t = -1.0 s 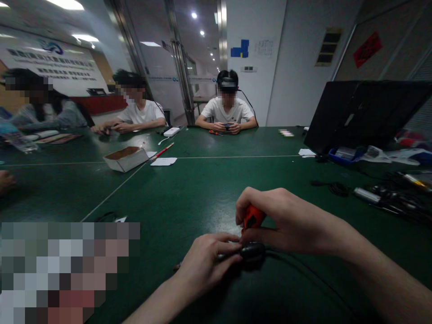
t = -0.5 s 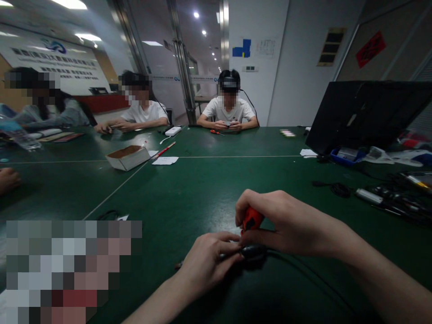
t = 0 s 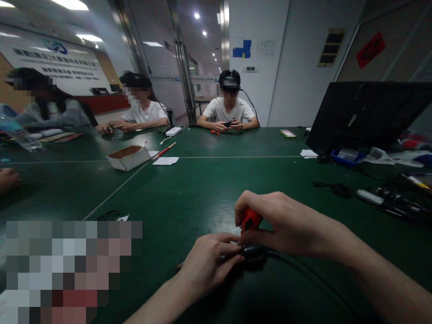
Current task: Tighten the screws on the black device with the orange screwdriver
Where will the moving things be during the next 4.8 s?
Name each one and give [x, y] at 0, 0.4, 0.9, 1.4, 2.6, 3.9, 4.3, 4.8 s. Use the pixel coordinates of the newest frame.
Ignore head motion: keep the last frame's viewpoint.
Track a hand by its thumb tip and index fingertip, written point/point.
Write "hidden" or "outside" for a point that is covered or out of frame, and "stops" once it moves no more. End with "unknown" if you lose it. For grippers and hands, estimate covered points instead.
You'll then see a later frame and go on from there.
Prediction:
orange and black screwdriver: [250, 221] [249, 222] [247, 225] [248, 231] [248, 229] [250, 223] stops
left hand: [240, 257]/[247, 261] [241, 258]/[248, 259] [240, 258]/[246, 261] [240, 257]/[244, 264] [239, 254]/[246, 257] [235, 263]/[245, 253] [236, 263]/[245, 253] [238, 258]/[245, 247]
right hand: [244, 238]/[239, 223] [243, 241]/[238, 227] [240, 238]/[235, 227] [248, 241]/[238, 235] [250, 238]/[242, 232] [246, 231]/[239, 221] [251, 234]/[242, 224] [251, 235]/[249, 227]

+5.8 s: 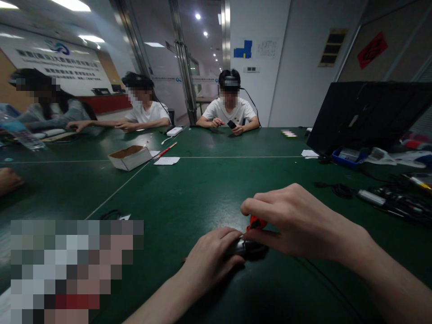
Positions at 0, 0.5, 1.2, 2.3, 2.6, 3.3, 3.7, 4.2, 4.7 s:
right hand: [251, 227]/[252, 224] [254, 228]/[247, 221] [254, 227]/[247, 221] [253, 230]/[248, 220] [254, 227]/[243, 218] [252, 225]/[245, 218] [259, 232]/[248, 221] [255, 227]/[259, 223] [252, 226]/[256, 223]

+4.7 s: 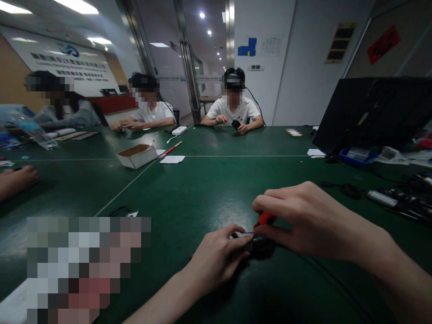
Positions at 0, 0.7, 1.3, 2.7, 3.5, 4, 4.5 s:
right hand: [260, 225]/[263, 222] [262, 223]/[268, 222] [261, 225]/[267, 223] [265, 231]/[269, 226] [268, 223]/[260, 219] [271, 229]/[262, 223] [271, 229]/[267, 227]

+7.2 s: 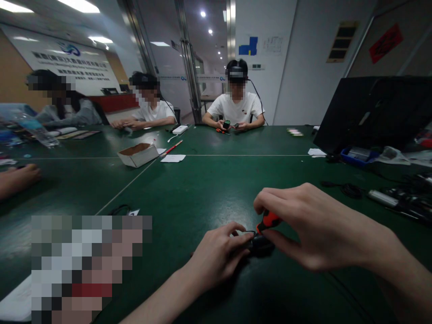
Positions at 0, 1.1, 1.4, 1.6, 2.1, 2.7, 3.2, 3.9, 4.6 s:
right hand: [270, 232]/[267, 224] [262, 226]/[266, 220] [273, 231]/[268, 227] [269, 227]/[262, 221] [263, 227]/[268, 223] [258, 226]/[272, 225] [266, 224]/[261, 220] [271, 225]/[267, 223] [262, 224]/[263, 219]

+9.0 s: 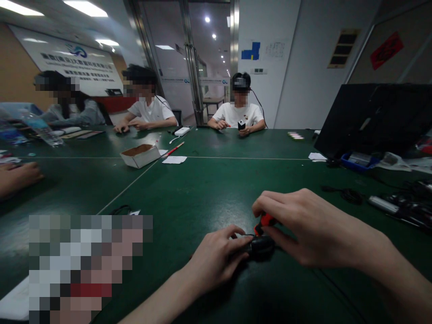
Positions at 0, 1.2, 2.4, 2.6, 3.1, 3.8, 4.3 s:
right hand: [268, 228]/[261, 224] [267, 227]/[260, 221] [266, 230]/[259, 227] [261, 228]/[259, 224] [260, 234]/[255, 231] [252, 226]/[263, 223] [263, 232]/[260, 232]

